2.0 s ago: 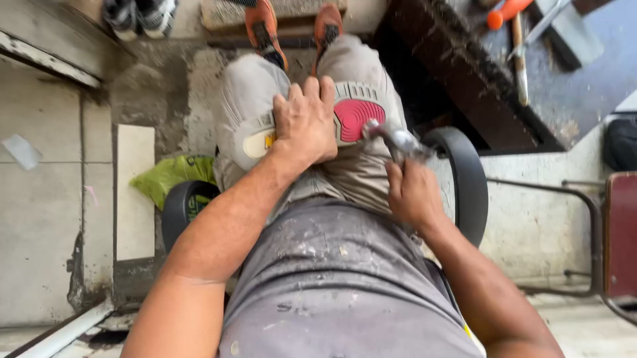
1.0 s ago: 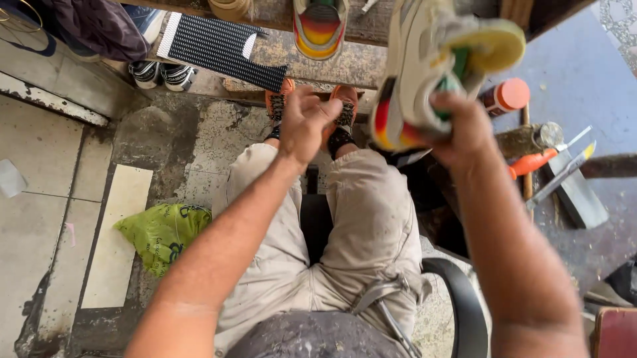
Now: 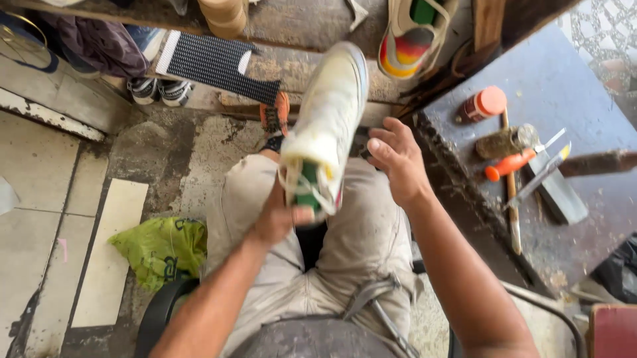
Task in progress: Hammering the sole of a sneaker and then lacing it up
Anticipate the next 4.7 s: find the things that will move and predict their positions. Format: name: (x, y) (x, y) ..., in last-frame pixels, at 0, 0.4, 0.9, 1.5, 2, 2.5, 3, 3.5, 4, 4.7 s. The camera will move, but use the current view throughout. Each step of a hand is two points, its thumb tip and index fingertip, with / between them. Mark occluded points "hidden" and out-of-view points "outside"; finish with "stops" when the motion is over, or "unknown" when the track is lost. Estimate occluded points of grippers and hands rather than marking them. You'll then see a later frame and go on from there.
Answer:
white sneaker with red and grey sole: (323, 134) (345, 327) outside (328, 256) (310, 253) (312, 258) (308, 259) (305, 261) (307, 258) (309, 251)
metal cobbler's hammer: (378, 306) (378, 306) (378, 306) (377, 295) (517, 318) (424, 237) (469, 215) (386, 225) (409, 230) (440, 246)
left hand: (320, 211)/(309, 153) outside/(288, 252) (343, 332)/(342, 270) (336, 299)/(342, 215) (337, 285)/(340, 213) (327, 284)/(339, 218) (326, 282)/(335, 217) (325, 280)/(329, 217) (333, 278)/(331, 214) (340, 287)/(332, 221)
right hand: (371, 141)/(387, 121) (370, 272)/(368, 242) (340, 346)/(347, 286) (382, 344)/(394, 324) (470, 344)/(461, 333) (418, 291)/(416, 290) (440, 282)/(434, 280) (393, 272)/(398, 273) (406, 296)/(417, 306) (429, 310)/(429, 313)

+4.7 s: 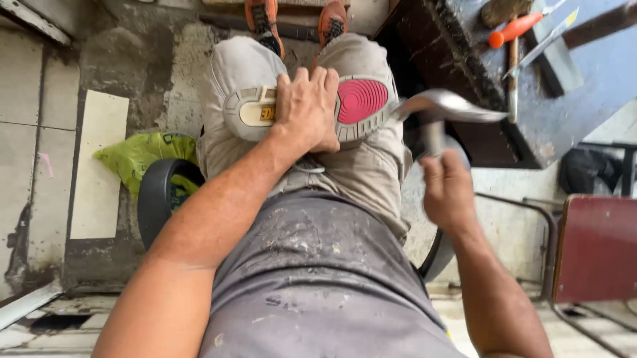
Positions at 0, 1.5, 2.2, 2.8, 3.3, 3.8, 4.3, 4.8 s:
metal cobbler's hammer: (436, 121) (456, 100) (416, 59) (426, 90) (519, 93) (413, 129) (459, 95) (390, 146)
left hand: (338, 150)/(330, 77) (336, 146)/(324, 74) (331, 146)/(321, 75) (333, 149)/(321, 67) (324, 141)/(321, 75) (325, 116)/(324, 70) (329, 131)/(319, 68) (335, 147)/(322, 61)
right hand: (426, 160)/(424, 168) (413, 141)/(417, 150) (402, 113)/(413, 116) (418, 126)/(423, 136) (456, 128)/(447, 140) (399, 157)/(404, 163) (428, 144)/(432, 153) (382, 169)/(394, 174)

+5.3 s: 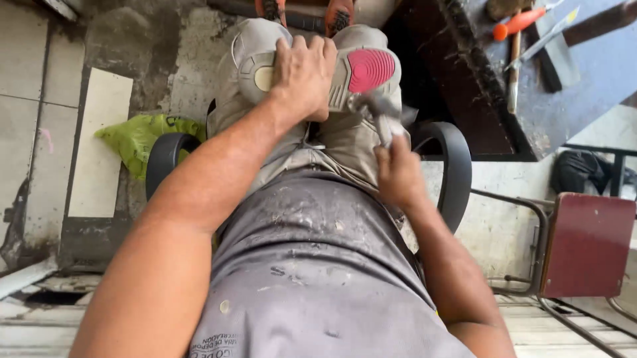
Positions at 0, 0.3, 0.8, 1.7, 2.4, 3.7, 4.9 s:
white sneaker with red and grey sole: (318, 76) (317, 83) (315, 95) (334, 76) (360, 174) (343, 212) (329, 79)
metal cobbler's hammer: (383, 116) (385, 112) (393, 48) (555, 128) (558, 142) stops
left hand: (320, 115)/(324, 48) (312, 108)/(318, 50) (322, 120)/(315, 71) (325, 121)/(337, 42) (318, 139)/(360, 25) (400, 163)/(400, 96) (198, 72)/(225, 73)
right hand: (379, 158)/(387, 160) (387, 148)/(395, 156) (401, 89)/(413, 104) (542, 152)/(564, 148) (390, 144)/(381, 73) (381, 101)/(405, 123) (418, 57)/(397, 63)

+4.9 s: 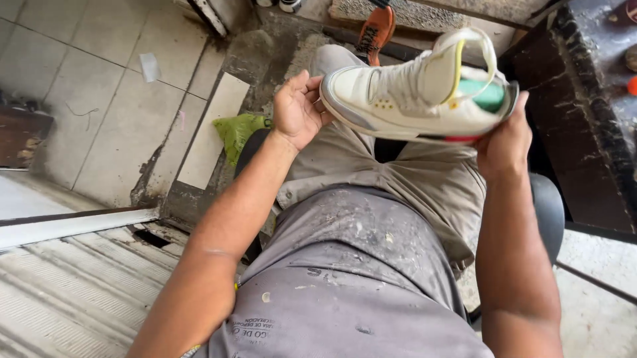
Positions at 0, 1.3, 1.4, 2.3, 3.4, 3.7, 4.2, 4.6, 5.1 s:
white sneaker with red and grey sole: (418, 99) (442, 110) (441, 101) (391, 149) (405, 157) (386, 168) (362, 173) (375, 182) (388, 210)
left hand: (303, 76)/(324, 80) (352, 128)/(350, 113) (349, 118)/(349, 103) (371, 63)/(396, 24) (364, 141)/(383, 65) (361, 93)/(382, 75) (399, 106)/(374, 53) (412, 129)/(412, 60) (442, 183)/(455, 97)
right hand: (523, 92)/(496, 95) (541, 87)/(504, 85) (534, 84)/(501, 81) (461, 238)/(441, 180) (459, 223)/(459, 169) (419, 259)/(424, 175) (385, 272)/(399, 185) (448, 189)/(458, 132) (484, 159)/(524, 114)

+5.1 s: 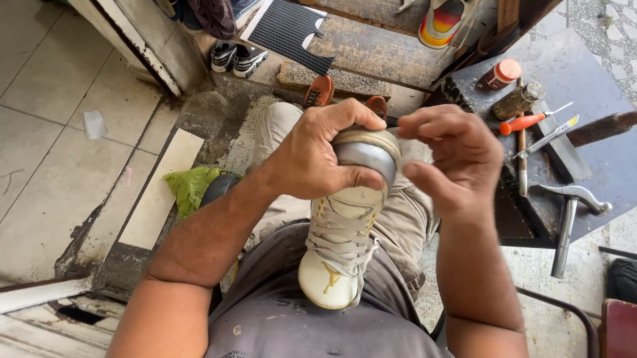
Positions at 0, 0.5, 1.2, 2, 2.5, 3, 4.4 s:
white sneaker with red and grey sole: (346, 214) (351, 224) (355, 226) (337, 201) (334, 192) (334, 191) (339, 189)
left hand: (382, 187)/(382, 128) (398, 200)/(396, 143) (400, 203)/(399, 142) (351, 167)/(359, 113) (336, 150)/(343, 108) (329, 149)/(336, 110) (374, 100)/(383, 143)
right hand: (407, 167)/(426, 135) (391, 167)/(413, 145) (400, 173)/(420, 156) (377, 169)/(399, 148) (357, 133)/(382, 134) (361, 153)/(385, 148) (387, 149)/(400, 136)

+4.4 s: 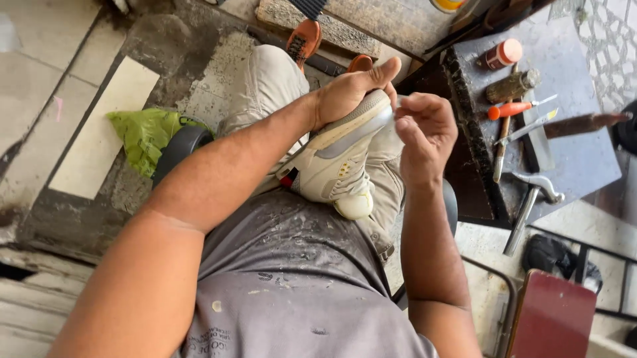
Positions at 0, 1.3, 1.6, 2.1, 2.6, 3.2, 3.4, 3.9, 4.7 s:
white sneaker with red and grey sole: (338, 159) (349, 161) (345, 154) (341, 150) (314, 131) (282, 113) (284, 111) (273, 105) (276, 106)
left hand: (396, 60)/(393, 112) (417, 82)/(393, 118) (407, 66)/(388, 111) (403, 62)/(378, 106) (314, 73)/(329, 73) (269, 105)/(255, 55) (291, 146)/(269, 87) (278, 125)/(257, 85) (260, 138)/(259, 111)
right hand: (398, 119)/(413, 107) (393, 124)/(399, 115) (367, 136)/(399, 103) (347, 143)/(389, 104) (361, 184)/(352, 145) (303, 139)/(323, 151) (365, 110)/(364, 108) (296, 122)/(301, 114) (310, 135)/(300, 106)

